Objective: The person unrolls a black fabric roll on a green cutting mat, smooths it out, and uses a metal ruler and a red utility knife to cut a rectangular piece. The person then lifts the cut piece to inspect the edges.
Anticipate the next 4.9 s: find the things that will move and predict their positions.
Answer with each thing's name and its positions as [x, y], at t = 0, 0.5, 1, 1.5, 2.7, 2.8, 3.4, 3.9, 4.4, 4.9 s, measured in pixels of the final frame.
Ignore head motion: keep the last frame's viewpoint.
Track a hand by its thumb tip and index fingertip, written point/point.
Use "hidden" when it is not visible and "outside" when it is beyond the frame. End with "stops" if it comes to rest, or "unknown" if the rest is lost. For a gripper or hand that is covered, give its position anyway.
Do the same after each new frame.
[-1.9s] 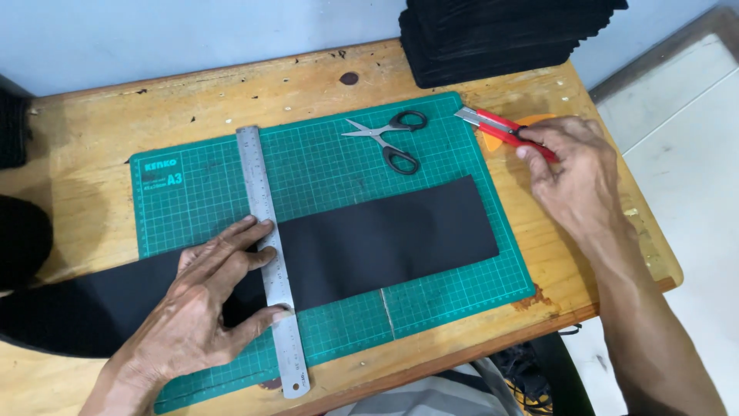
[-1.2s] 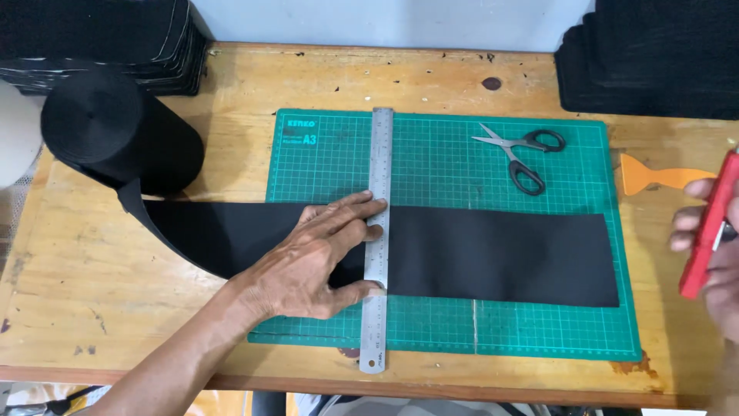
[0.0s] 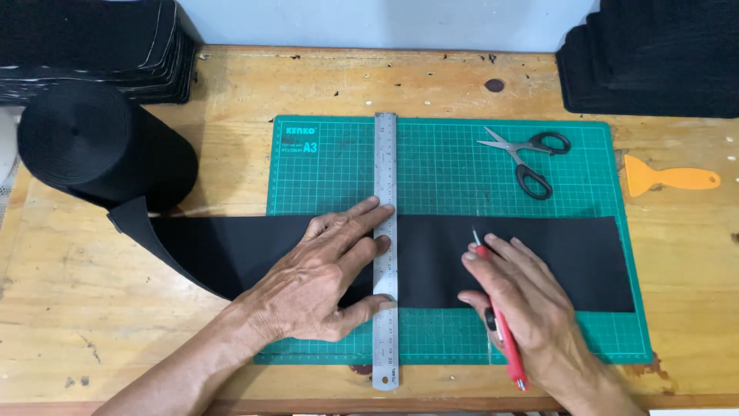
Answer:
red utility knife: [500, 317] [498, 316] [496, 316] [487, 345] [409, 387] [410, 386] [582, 372] [639, 276] [645, 275] [695, 292]
right hand: [463, 297]/[472, 257] [461, 302]/[471, 257] [461, 300]/[468, 260] [448, 332]/[456, 301] [386, 394]/[377, 375] [384, 394]/[381, 375] [571, 322]/[559, 288] [632, 271]/[659, 227] [630, 277]/[659, 237] [685, 268]/[726, 251]

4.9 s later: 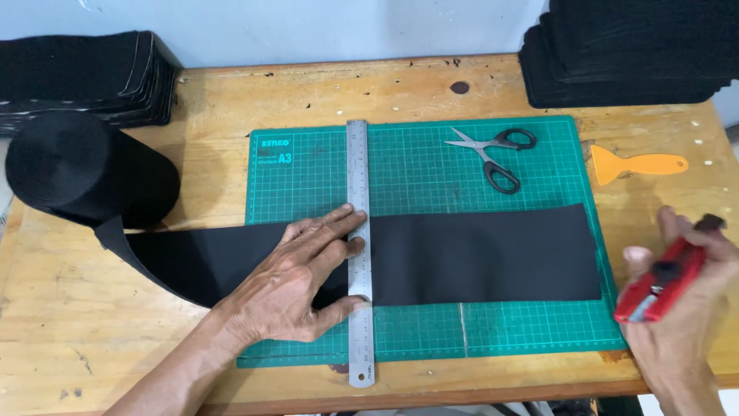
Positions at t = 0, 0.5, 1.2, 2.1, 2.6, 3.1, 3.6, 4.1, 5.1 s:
red utility knife: [664, 277] [511, 381] [474, 387] [468, 381] [437, 386] [403, 380] [406, 397] [395, 398] [391, 389]
right hand: [654, 255]/[689, 235] [488, 371]/[492, 310] outside/[463, 327] [442, 392]/[445, 307] [383, 390]/[407, 352] [353, 415]/[374, 344] [358, 405]/[377, 380] [360, 398]/[363, 376] [360, 402]/[359, 359]

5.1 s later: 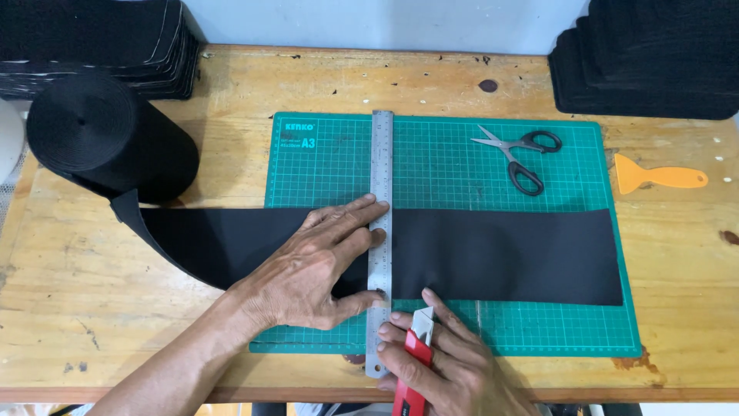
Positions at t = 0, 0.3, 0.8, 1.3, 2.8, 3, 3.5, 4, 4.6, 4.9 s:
red utility knife: [412, 379] [412, 379] [412, 379] [412, 379] [462, 388] [485, 375] [442, 377] [443, 375] [449, 377] [502, 382]
right hand: [380, 390]/[380, 347] [382, 386]/[380, 348] [374, 382]/[379, 348] [377, 380]/[379, 348] [399, 368]/[434, 350] [432, 340]/[469, 335] [380, 388]/[418, 357] [379, 388]/[420, 356] [387, 391]/[428, 353] outside/[500, 334]

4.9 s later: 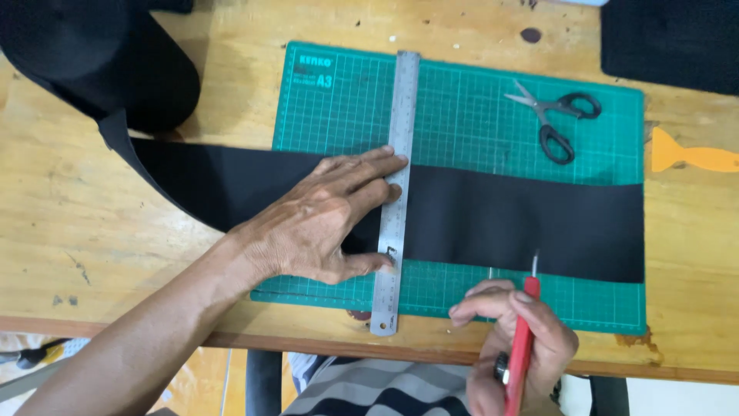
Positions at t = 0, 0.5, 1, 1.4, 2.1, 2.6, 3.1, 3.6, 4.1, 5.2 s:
red utility knife: [521, 347] [439, 340] [427, 338] [427, 336] [426, 336] [562, 325] [556, 292] [495, 224] [464, 211] [427, 234]
left hand: [387, 266]/[396, 193] [391, 267]/[398, 192] [387, 265]/[397, 192] [389, 264]/[399, 192] [387, 266]/[397, 193] [390, 268]/[399, 194] [390, 281]/[402, 191] [393, 275]/[402, 188] [391, 269]/[400, 191] [389, 266]/[399, 193]
right hand: [474, 405]/[522, 299] [388, 350]/[427, 308] [382, 345]/[414, 316] [381, 343]/[414, 311] [377, 341]/[413, 311] [613, 389]/[558, 249] [510, 263]/[517, 244] [449, 205]/[453, 174] [426, 193]/[428, 167] [401, 203]/[403, 181]

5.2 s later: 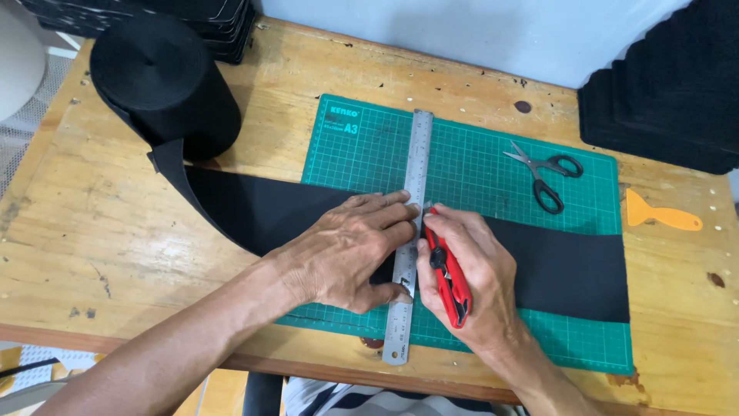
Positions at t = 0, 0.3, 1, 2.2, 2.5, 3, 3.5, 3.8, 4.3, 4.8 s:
red utility knife: [446, 269] [445, 282] [442, 330] [437, 368] [490, 337] [468, 252] [448, 281] [451, 299] [469, 351] [640, 310]
right hand: [423, 241]/[425, 221] [421, 250]/[424, 230] [410, 293]/[416, 272] [406, 327]/[408, 309] [446, 300]/[452, 274] [435, 230]/[439, 206] [421, 248]/[422, 227] [419, 272]/[420, 245] [438, 318]/[437, 295] [585, 272]/[624, 271]

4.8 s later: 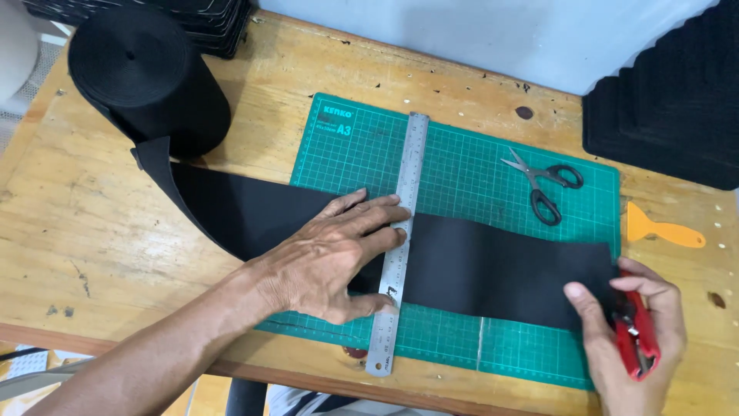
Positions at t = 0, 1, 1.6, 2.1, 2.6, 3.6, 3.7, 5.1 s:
red utility knife: [633, 330] [678, 370] [655, 343] [661, 346] [631, 347] [591, 271] [596, 268] [630, 258]
metal ruler: [400, 240] [384, 203] [363, 149] [381, 139] stops
black fabric roll with loose strip: [222, 211] [228, 198] [228, 182] [192, 111] [192, 81] stops
rectangular black fabric piece: [508, 275] [556, 298] [539, 280] [538, 280] [519, 270] [482, 215] [482, 213] [495, 189]
left hand: [386, 310]/[400, 243] [387, 262]/[389, 194] [356, 221]/[352, 194] [274, 54]/[259, 60] [465, 244]/[434, 182] [444, 128]/[455, 90] [452, 120]/[465, 87] [463, 142]/[471, 130]
right hand: [579, 288]/[619, 289] [619, 325]/[659, 338] [608, 301]/[647, 303] [611, 302]/[653, 306] [587, 312]/[629, 296] [640, 285]/[614, 262] [642, 287]/[615, 238] [526, 240]/[541, 187]

